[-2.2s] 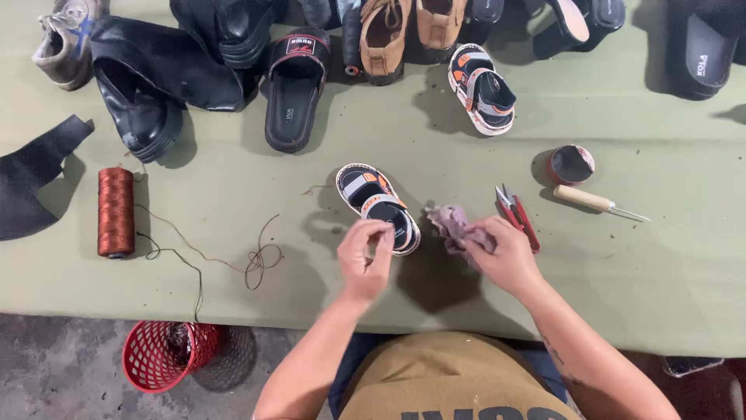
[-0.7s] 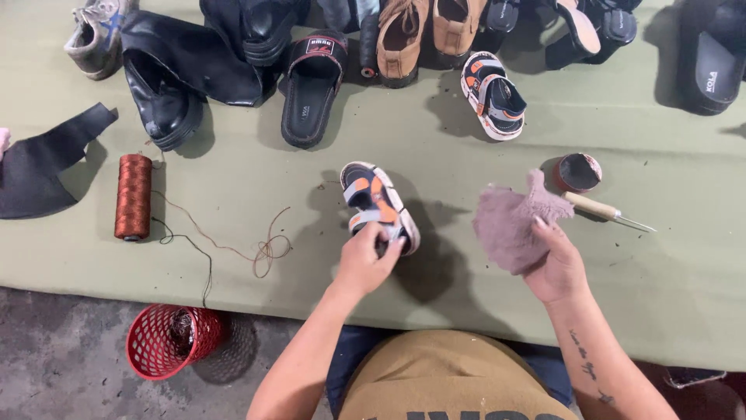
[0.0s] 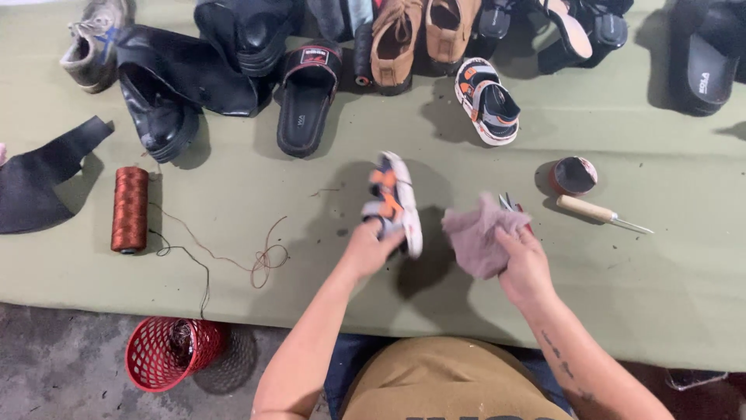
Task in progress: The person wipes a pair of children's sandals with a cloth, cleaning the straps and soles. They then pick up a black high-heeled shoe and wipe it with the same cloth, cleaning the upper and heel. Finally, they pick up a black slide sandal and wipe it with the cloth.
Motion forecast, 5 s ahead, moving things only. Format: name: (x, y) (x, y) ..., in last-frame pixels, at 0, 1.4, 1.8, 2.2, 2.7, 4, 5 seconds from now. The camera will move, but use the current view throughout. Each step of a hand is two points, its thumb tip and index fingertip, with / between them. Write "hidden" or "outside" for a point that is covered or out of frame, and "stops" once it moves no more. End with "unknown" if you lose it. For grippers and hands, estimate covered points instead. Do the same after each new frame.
mauve cloth: (480, 237) (388, 230) (373, 161) (387, 174) (392, 184) (439, 230) (418, 302)
child's sandal, navy, orange and white: (395, 207) (379, 195) (396, 217) (390, 219) (400, 219) (416, 229) (391, 228)
left hand: (401, 237)/(392, 242) (398, 230)/(407, 225) (399, 233)/(408, 226) (397, 231)/(405, 226) (405, 227)/(415, 229) (419, 259)/(416, 238) (406, 259)/(394, 238)
right hand: (500, 226)/(499, 215) (398, 264)/(389, 234) (375, 174)/(375, 162) (397, 210)/(381, 180) (394, 207)/(380, 177) (430, 222)/(416, 238) (417, 263)/(402, 279)

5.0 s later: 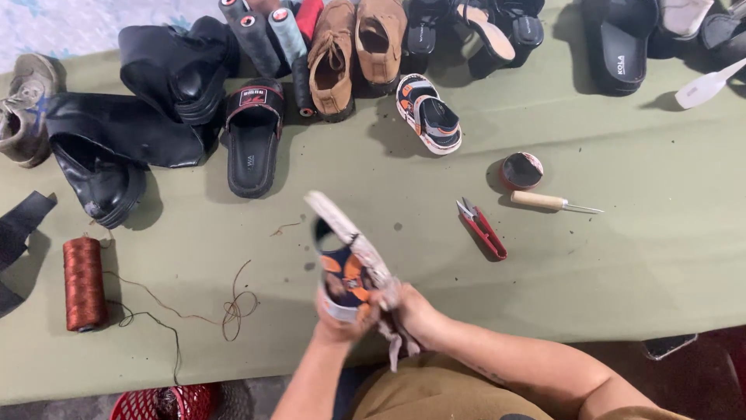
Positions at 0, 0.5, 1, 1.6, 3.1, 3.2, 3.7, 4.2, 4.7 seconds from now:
mauve cloth: (394, 324) (400, 278) (396, 278) (395, 272) (532, 157) (526, 166) (539, 160) (414, 225) (415, 224)
child's sandal, navy, orange and white: (350, 259) (313, 226) (286, 163) (275, 142) (280, 154) stops
child's sandal, navy, orange and white: (428, 114) (428, 114) (428, 114) (428, 114) (377, 158) (375, 158) (371, 181) (391, 221) (392, 224)
left hand: (371, 286)/(356, 267) (326, 248)/(314, 258) (298, 178)/(291, 184) (315, 147)/(291, 148) (396, 200)/(373, 190) (394, 198)/(372, 191) (377, 201)/(373, 215) (389, 247)/(380, 273) (388, 245)/(375, 274)
right hand: (386, 285)/(374, 304) (400, 290)/(389, 288) (396, 291)/(388, 281) (394, 288)/(387, 270) (521, 172)/(537, 171) (519, 184)/(536, 180) (538, 161)/(531, 163) (411, 238)/(399, 230) (404, 236)/(393, 230)

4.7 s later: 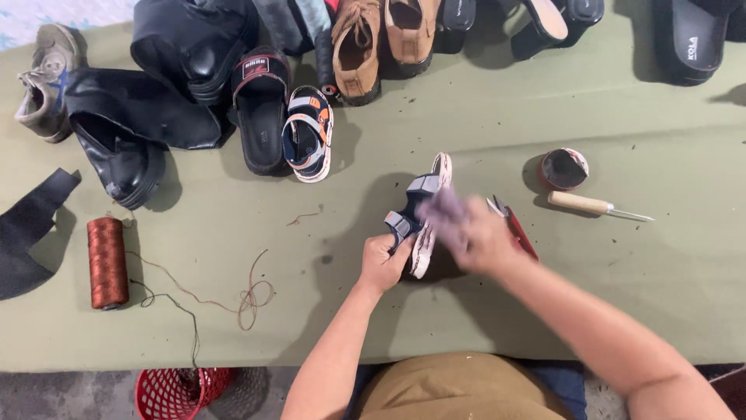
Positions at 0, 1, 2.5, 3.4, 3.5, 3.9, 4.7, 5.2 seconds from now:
mauve cloth: (444, 216) (442, 191) (444, 183) (446, 186) (431, 231) (441, 185) (464, 164) (408, 288)
child's sandal, navy, orange and white: (420, 213) (417, 221) (421, 222) (420, 226) (428, 211) (422, 229) (447, 223) (428, 227)
left hand: (414, 236)/(398, 265) (410, 238)/(393, 264) (413, 243)/(391, 265) (413, 244)/(393, 268) (414, 246)/(394, 266) (417, 247)/(396, 268) (432, 254)/(407, 258) (411, 295)/(400, 250)
right hand: (432, 228)/(420, 221) (441, 213)/(431, 196) (445, 195)/(440, 191) (445, 206)/(435, 194) (433, 251)/(421, 236) (441, 200)/(435, 189) (481, 148)/(465, 160) (406, 312)/(416, 298)

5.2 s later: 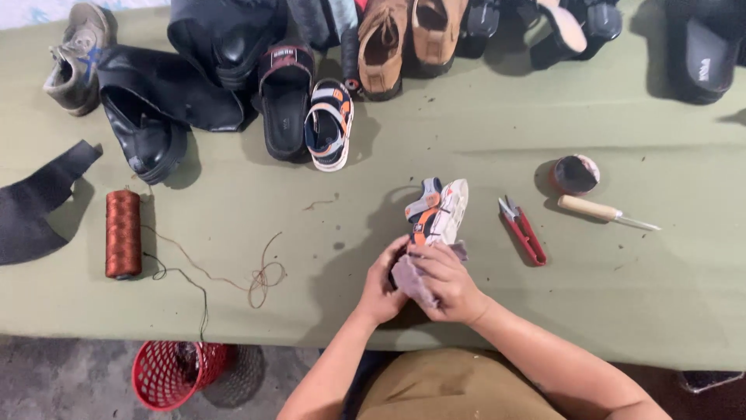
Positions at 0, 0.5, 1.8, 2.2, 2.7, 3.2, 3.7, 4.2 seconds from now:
mauve cloth: (415, 275) (438, 239) (466, 204) (466, 204) (458, 218) (448, 232) (446, 260) (450, 201)
child's sandal, navy, orange and white: (437, 219) (424, 230) (438, 238) (438, 234) (439, 237) (437, 236) (427, 226) (418, 227)
left hand: (416, 285)/(408, 240) (436, 278)/(414, 241) (438, 277)/(423, 241) (438, 278)/(423, 239) (438, 278)/(425, 240) (438, 277)/(423, 240) (431, 277)/(411, 231) (423, 273)/(410, 232)
right hand: (412, 298)/(422, 286) (430, 254)/(429, 235) (454, 214)/(446, 213) (467, 212)/(455, 197) (462, 223)/(449, 214) (452, 241)/(433, 247) (447, 283)/(434, 266) (439, 230)/(437, 205)

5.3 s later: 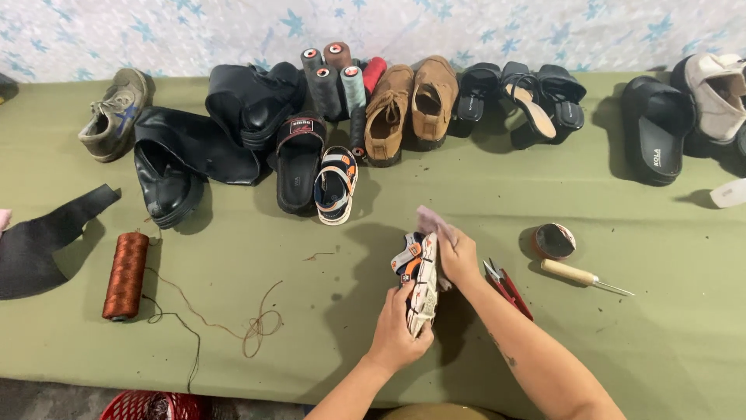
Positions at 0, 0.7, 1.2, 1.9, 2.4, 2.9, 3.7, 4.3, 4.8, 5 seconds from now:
mauve cloth: (434, 228) (464, 258) (487, 281) (455, 270) (462, 265) (446, 291) (472, 280) (450, 333) (422, 338) (418, 314)
child's sandal, navy, orange and white: (417, 280) (435, 299) (455, 275) (424, 322) (446, 340) (428, 334) (458, 332) (417, 335) (401, 346) (394, 366)
left hand: (424, 323)/(411, 282) (436, 348)/(442, 337) (447, 353)/(436, 309) (418, 350)/(406, 320) (440, 411)/(443, 351) (442, 378)/(432, 327) (459, 378)/(469, 361) (433, 374)/(444, 344) (391, 358)/(398, 345) (435, 392)/(381, 341)
right hand: (439, 233)/(425, 216) (464, 279)/(444, 265) (450, 314)/(453, 288) (454, 282)/(451, 271) (466, 270)/(455, 260) (445, 303)/(436, 290) (482, 275)/(470, 286) (444, 355)/(437, 346) (427, 360)/(413, 349) (413, 333)/(404, 338)

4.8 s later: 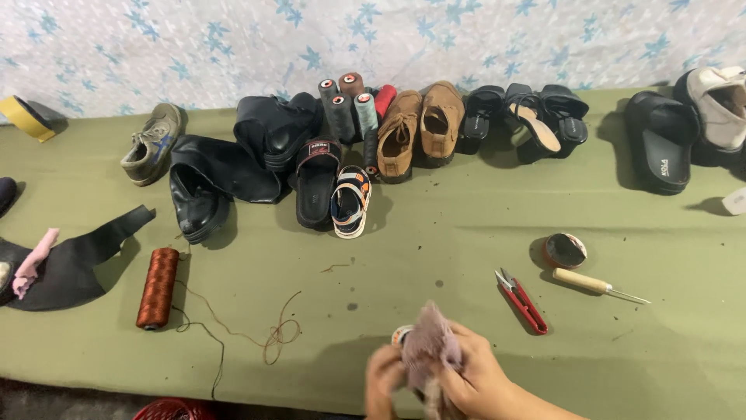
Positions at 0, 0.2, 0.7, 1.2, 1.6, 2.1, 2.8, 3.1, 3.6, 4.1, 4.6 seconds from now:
mauve cloth: (430, 344) (427, 325) (456, 275) (414, 336) (421, 310) (411, 316) (388, 364) (401, 362) (394, 371) (424, 290) (405, 325)
child's sandal, navy, orange and white: (410, 356) (404, 374) (404, 328) (406, 350) (396, 345) (397, 355) (392, 319) (392, 315) (393, 321) (400, 335) (394, 338)
left hand: (402, 370)/(408, 358) (444, 399)/(390, 348) (429, 351)/(417, 326) (422, 373)/(422, 357) (418, 367)/(406, 347) (418, 381)/(407, 357) (400, 366)/(393, 343) (402, 352)/(400, 330) (395, 384)/(397, 351) (418, 388)/(410, 356) (414, 382)/(411, 360)
right hand: (435, 366)/(421, 356) (422, 343)/(413, 349) (452, 301)/(445, 294) (427, 357)/(410, 331) (425, 332)/(423, 340) (421, 333)/(415, 310) (399, 390)/(391, 382) (407, 344)/(396, 331) (399, 377)/(386, 362) (420, 302)/(421, 285) (398, 329)/(396, 307)

